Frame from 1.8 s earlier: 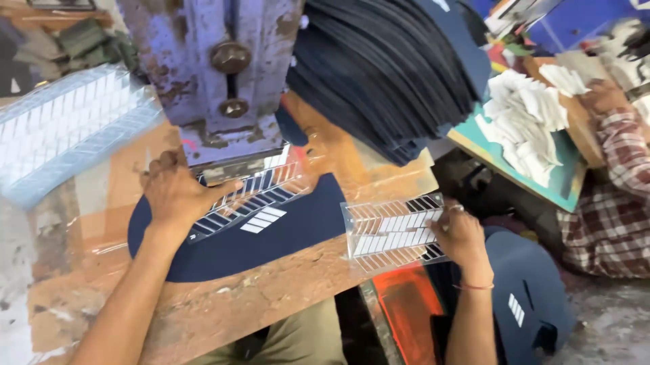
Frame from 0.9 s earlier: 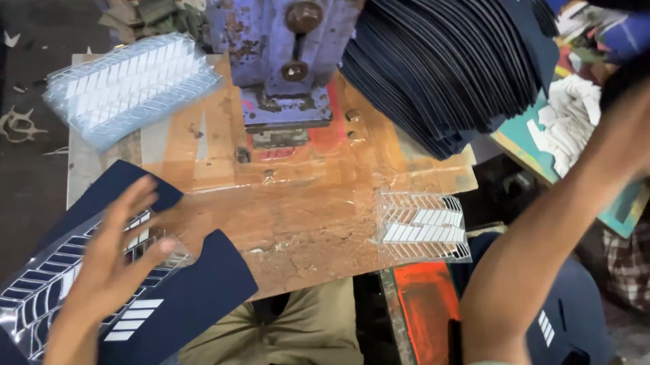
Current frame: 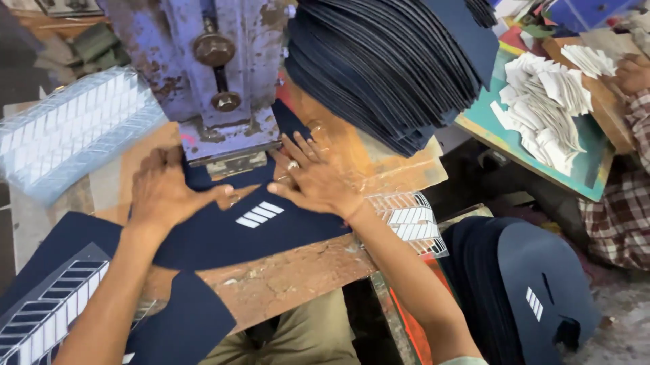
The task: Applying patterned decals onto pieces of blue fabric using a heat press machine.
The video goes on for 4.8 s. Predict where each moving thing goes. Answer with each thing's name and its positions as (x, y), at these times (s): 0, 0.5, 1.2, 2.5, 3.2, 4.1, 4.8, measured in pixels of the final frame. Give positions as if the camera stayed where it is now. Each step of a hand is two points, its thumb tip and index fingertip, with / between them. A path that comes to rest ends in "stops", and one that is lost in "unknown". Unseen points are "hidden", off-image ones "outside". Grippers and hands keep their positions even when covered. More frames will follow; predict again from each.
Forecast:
navy fabric shoe upper: (127, 309) (127, 309) (127, 309) (127, 309) (152, 328) (230, 324) outside
clear decal sheet with white stripes: (56, 314) (56, 314) (56, 314) (56, 314) (165, 336) (327, 298) (375, 195)
clear decal sheet with white stripes: (404, 225) (404, 225) (225, 222) (240, 184) (237, 193) stops
left hand: (227, 189)/(183, 149) (237, 217)/(212, 180) (230, 230)/(202, 188) (229, 229)/(200, 189) (122, 358)/(104, 321) (201, 292)/(198, 257) outside
right hand: (275, 190)/(277, 152) (417, 218)/(452, 194) (276, 209)/(279, 192) (292, 160)/(297, 136) (275, 297)/(275, 234) (395, 253)/(386, 262) (421, 201)/(424, 195)

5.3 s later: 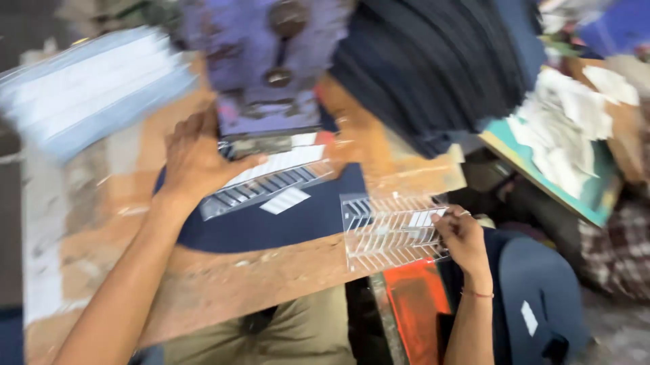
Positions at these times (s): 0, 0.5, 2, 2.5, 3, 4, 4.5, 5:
navy fabric shoe upper: (264, 203) (199, 237) (92, 292) stops
navy fabric shoe upper: hidden (507, 21) (264, 199) (264, 191) (270, 184) stops
clear decal sheet with white stripes: (396, 231) (412, 231) (412, 231) (433, 222) (182, 202) (226, 158) stops
clear decal sheet with white stripes: (269, 172) (185, 209) (46, 289) stops
left hand: (262, 165)/(210, 106) (169, 205)/(130, 168) (253, 171)/(204, 127) (254, 210)/(231, 159) (250, 209)/(233, 161) (218, 183)/(227, 165) (221, 183)/(228, 166) (222, 181)/(224, 159)
right hand: (438, 217)/(441, 212) (482, 35)/(507, 0) (311, 162)/(320, 133) (462, 228)/(469, 232) (265, 190)/(256, 180) (288, 150)/(290, 138) stops

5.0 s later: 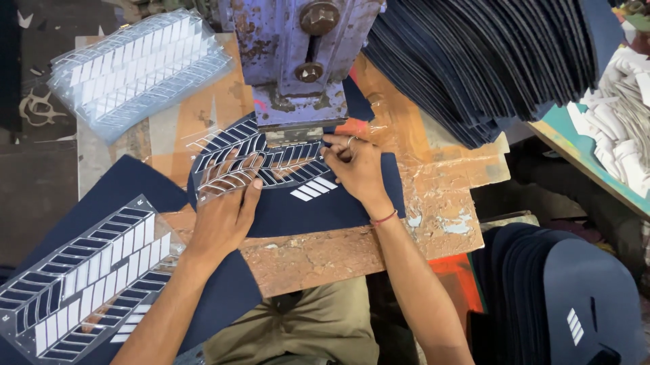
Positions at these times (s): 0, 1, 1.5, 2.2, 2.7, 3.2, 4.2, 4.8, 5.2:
navy fabric shoe upper: (122, 289) (122, 289) (122, 289) (122, 289) (122, 289) (137, 309) (261, 302) outside outside
navy fabric shoe upper: (300, 188) (312, 200) stops
clear decal sheet with white stripes: (261, 160) (264, 179) stops
clear decal sheet with white stripes: (89, 284) (89, 284) (89, 284) (89, 284) (89, 284) (109, 304) (364, 314) (397, 188) (405, 223)
left hand: (256, 183)/(258, 159) (278, 212)/(264, 176) unknown
right hand: (323, 151)/(325, 138) (339, 172)/(346, 176) (336, 295)/(343, 283) (332, 324)/(344, 304) (419, 217)/(405, 248) (394, 220)/(396, 227) (451, 259)/(439, 261) (447, 204)/(461, 187) (455, 223)/(469, 200)

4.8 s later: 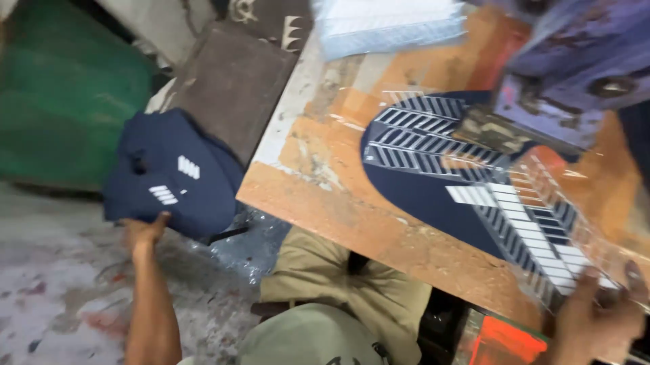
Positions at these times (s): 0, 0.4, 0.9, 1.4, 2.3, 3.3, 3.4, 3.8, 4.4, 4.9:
navy fabric shoe upper: (171, 182) (233, 179) stops
navy fabric shoe upper: (457, 177) (457, 177) (461, 193) (429, 186) (343, 168) stops
navy fabric shoe upper: hidden hidden outside outside (456, 176) (464, 176) (466, 178) (464, 186) stops
clear decal sheet with white stripes: (432, 137) (432, 137) (434, 170) (411, 166) (329, 155) stops
clear decal sheet with white stripes: (538, 233) (528, 269) (618, 346) (618, 346) (618, 346) (535, 270) (451, 178) (431, 146) stops
left hand: (164, 205)/(114, 212) (398, 142)/(376, 71) (467, 158)/(463, 105) unknown
right hand: (588, 282)/(621, 277) (590, 305)/(627, 294) outside outside (509, 182)/(549, 150) (563, 280)/(608, 273) (520, 202)/(525, 189) (497, 157)/(500, 165) (502, 169)/(517, 155) (502, 168)/(515, 153)

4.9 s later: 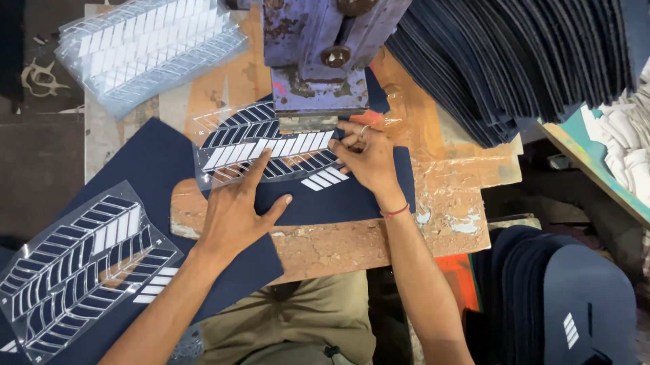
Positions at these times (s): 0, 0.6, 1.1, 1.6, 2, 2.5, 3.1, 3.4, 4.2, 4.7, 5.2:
navy fabric shoe upper: (142, 248) (153, 252) (163, 328) (142, 364) outside outside outside outside outside hidden hidden
navy fabric shoe upper: (310, 177) (315, 180) (315, 180) (315, 180) (315, 180) (315, 180) (315, 180) (315, 180) (308, 169) (225, 190) (178, 211)
clear decal sheet with white stripes: (86, 266) (104, 257) (142, 332) outside outside hidden hidden hidden hidden hidden hidden
clear decal sheet with white stripes: (267, 148) (275, 155) (275, 155) (275, 155) (275, 155) (275, 155) (275, 155) (275, 155) (273, 141) (192, 187) (122, 204)
clear decal sheet with white stripes: hidden hidden hidden hidden hidden hidden (175, 49) (146, 52) (433, 194) (470, 220) (470, 220)
left hand: (285, 199)/(265, 148) (137, 227)/(96, 179) (161, 287)/(158, 259) (156, 309)/(96, 273) outside (99, 151)/(26, 135) (126, 72)/(68, 22) (80, 74)/(70, 57) (301, 129)/(265, 58) (190, 181)/(172, 145) (133, 200)/(104, 154)
right hand: (331, 144)/(336, 125) (364, 200)/(369, 190) (179, 259)/(173, 237) outside outside (392, 219)/(396, 212) (382, 217)/(387, 211) (377, 223)/(383, 215) (467, 207)/(469, 205) (516, 207)/(561, 189) outside

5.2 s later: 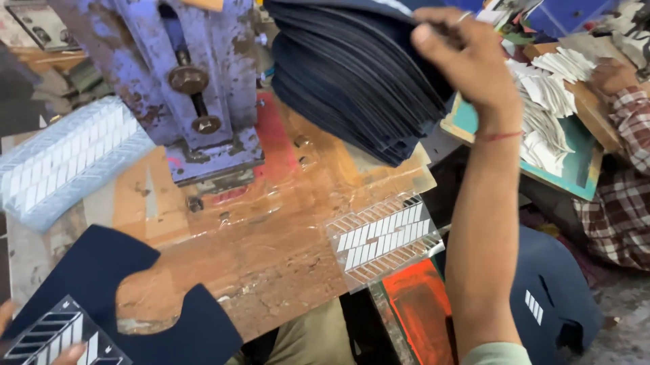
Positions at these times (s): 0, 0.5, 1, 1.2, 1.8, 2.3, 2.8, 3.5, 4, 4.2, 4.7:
navy fabric shoe upper: (117, 324) outside outside outside outside outside outside outside outside outside outside
navy fabric shoe upper: (416, 10) (262, 268) (262, 287) (240, 245) (238, 238) (230, 232) (243, 233) (237, 237) (240, 233) (239, 230) (246, 232)
clear decal sheet with white stripes: (56, 340) outside outside outside outside outside outside outside outside outside outside
clear decal sheet with white stripes: (384, 240) (384, 240) (384, 240) (384, 240) (384, 240) (382, 216) (262, 189) (266, 187) (266, 182) (266, 182) (275, 185)
left hand: (71, 331)/(29, 295) (131, 222)/(189, 209) (242, 283)/(194, 230) (219, 226)/(177, 188) (217, 223)/(177, 195) (221, 251)/(194, 213) (229, 257)/(192, 219) (224, 253)/(203, 216) (224, 250)/(205, 214) (225, 248)/(205, 212) outside/(27, 345)
right hand: (419, 34)/(420, 21) (333, 296)/(316, 285) (291, 259)/(288, 215) (269, 221)/(266, 178) (373, 224)/(394, 215) (413, 217)/(423, 194) (296, 174)/(298, 162) (295, 168)/(298, 156) (294, 165)/(296, 153) (296, 164)/(298, 154) (342, 220)/(343, 213)

